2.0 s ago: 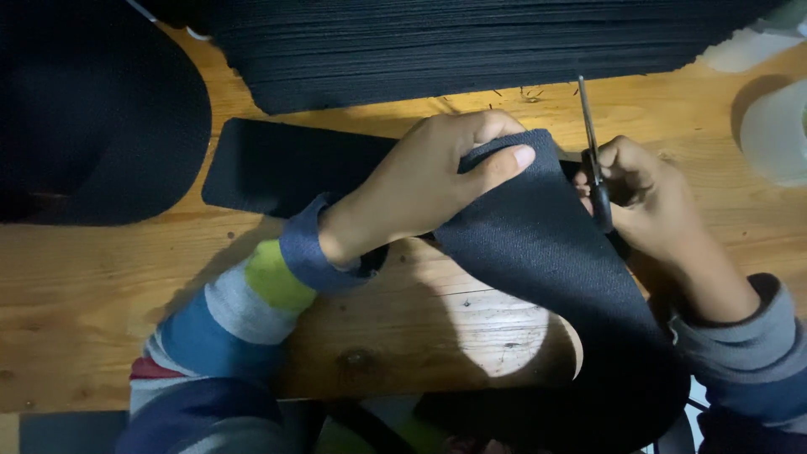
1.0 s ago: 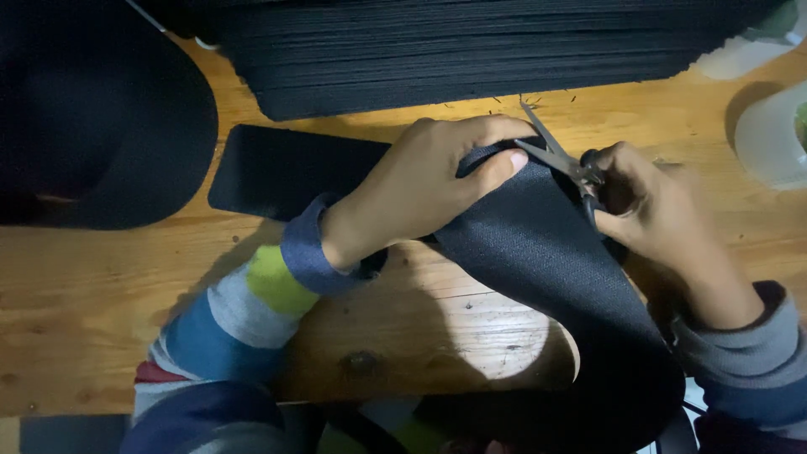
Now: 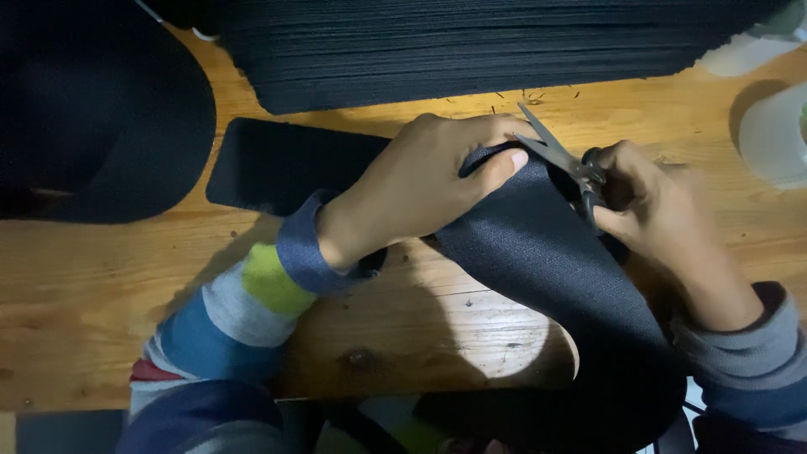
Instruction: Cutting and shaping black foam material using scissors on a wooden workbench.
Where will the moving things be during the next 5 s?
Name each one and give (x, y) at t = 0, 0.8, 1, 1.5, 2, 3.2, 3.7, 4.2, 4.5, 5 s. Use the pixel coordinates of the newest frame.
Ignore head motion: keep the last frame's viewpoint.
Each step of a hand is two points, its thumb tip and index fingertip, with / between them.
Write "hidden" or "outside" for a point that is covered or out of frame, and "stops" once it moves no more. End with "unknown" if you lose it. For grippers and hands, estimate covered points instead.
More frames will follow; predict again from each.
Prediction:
black-handled scissors: (575, 169) (609, 133) (606, 141) (615, 159) (638, 153) (806, 85) stops
plain black foam strip: (605, 318) (601, 277) (618, 313) (581, 305) (520, 254) (493, 176) (462, 189) (468, 205) (460, 179) (413, 253)
left hand: (517, 159)/(539, 141) (492, 114)/(519, 90) (471, 106)/(498, 92) (374, 53)/(387, 25) (336, 26)/outside outside (180, 114)/(195, 116) (172, 239)/(164, 222) (245, 298)/(240, 278) (496, 165)/(448, 143)
right hand: (588, 205)/(606, 179) (614, 165)/(632, 134) (627, 168)/(642, 132) (632, 181)/(644, 130) (646, 158)/(660, 123) (612, 202)/(599, 172) (637, 238)/(601, 160) (703, 150)/(733, 138) (701, 69)/(704, 56) (532, 121)/(508, 96)

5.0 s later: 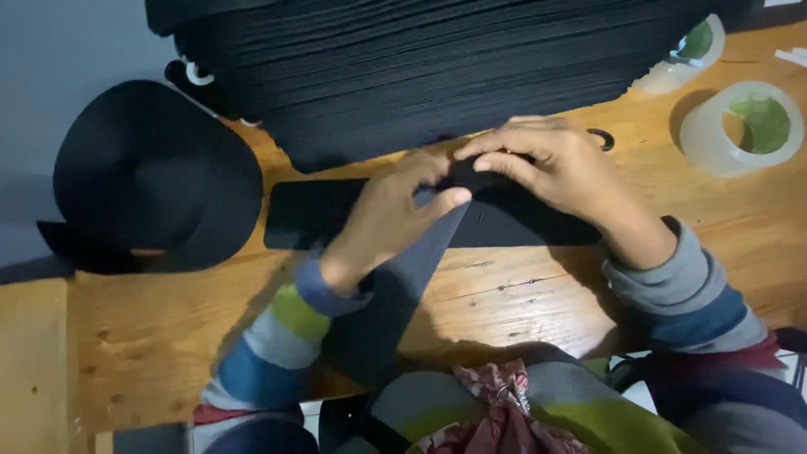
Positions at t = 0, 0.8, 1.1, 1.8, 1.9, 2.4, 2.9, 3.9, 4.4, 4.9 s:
black-handled scissors: (600, 139) (600, 139) (516, 116) (552, 136) (564, 133) (539, 148) (532, 168) stops
plain black foam strip: (416, 259) (420, 253) (419, 250) (421, 237) (418, 243) (412, 254) (420, 252) (408, 280) stops
left hand: (463, 193)/(431, 182) (463, 187)/(448, 196) (456, 185)/(438, 201) (450, 179)/(416, 204) (450, 179)/(416, 204) (448, 176)/(423, 197) (450, 184)/(435, 178) (457, 201)/(440, 208) stops
right hand: (480, 163)/(464, 149) (501, 162)/(511, 162) (534, 136)/(535, 145) (585, 167)/(602, 146) (595, 165)/(601, 142) (543, 207)/(544, 186) (528, 231)/(536, 204) (525, 236)/(535, 205) stops

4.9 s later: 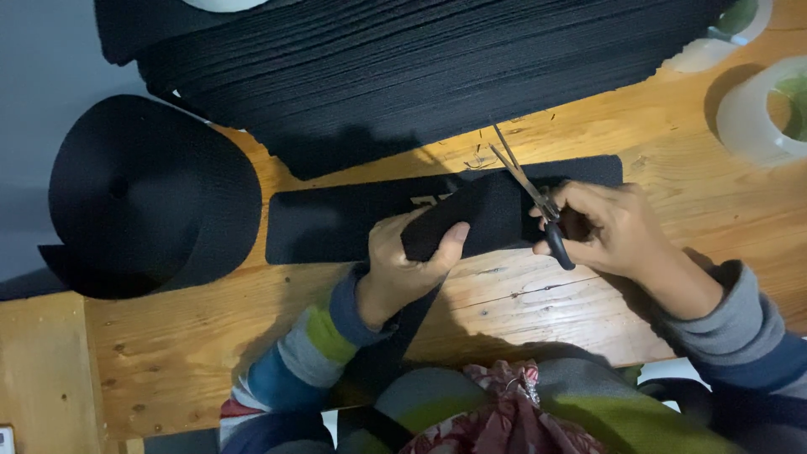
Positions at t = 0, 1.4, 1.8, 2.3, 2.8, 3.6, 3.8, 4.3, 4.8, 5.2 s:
black-handled scissors: (543, 203) (605, 169) (617, 170) (633, 171) (618, 165) (528, 108) (538, 115) (544, 137) (547, 193) (540, 203)
plain black foam strip: (410, 313) (413, 312) (409, 315) (421, 287) (429, 261) (477, 289) (472, 281) (463, 292) (465, 297) (459, 299)
left hand: (462, 226)/(444, 225) (483, 222)/(458, 225) (511, 207)/(477, 178) (457, 182)/(453, 164) (398, 142)/(419, 175) (461, 201)/(444, 149) (445, 187)/(441, 180) (450, 187)/(437, 178) (461, 200)/(437, 195) (458, 201)/(434, 204)
right hand: (536, 254)/(544, 216) (549, 213)/(564, 193) (558, 204)/(575, 184) (565, 220)/(574, 197) (529, 195)/(553, 157) (481, 139)/(518, 101) (487, 161)/(512, 116) (503, 181)/(515, 158) (531, 246)/(542, 216) (525, 251)/(547, 229)

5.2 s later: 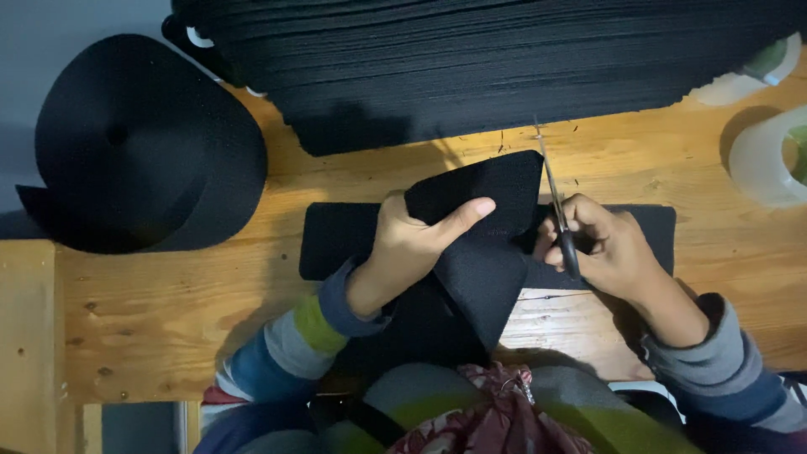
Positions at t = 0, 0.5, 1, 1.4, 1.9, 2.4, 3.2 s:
left hand: (489, 197)/(463, 197) (494, 193)/(457, 197) (489, 192)/(458, 180) stops

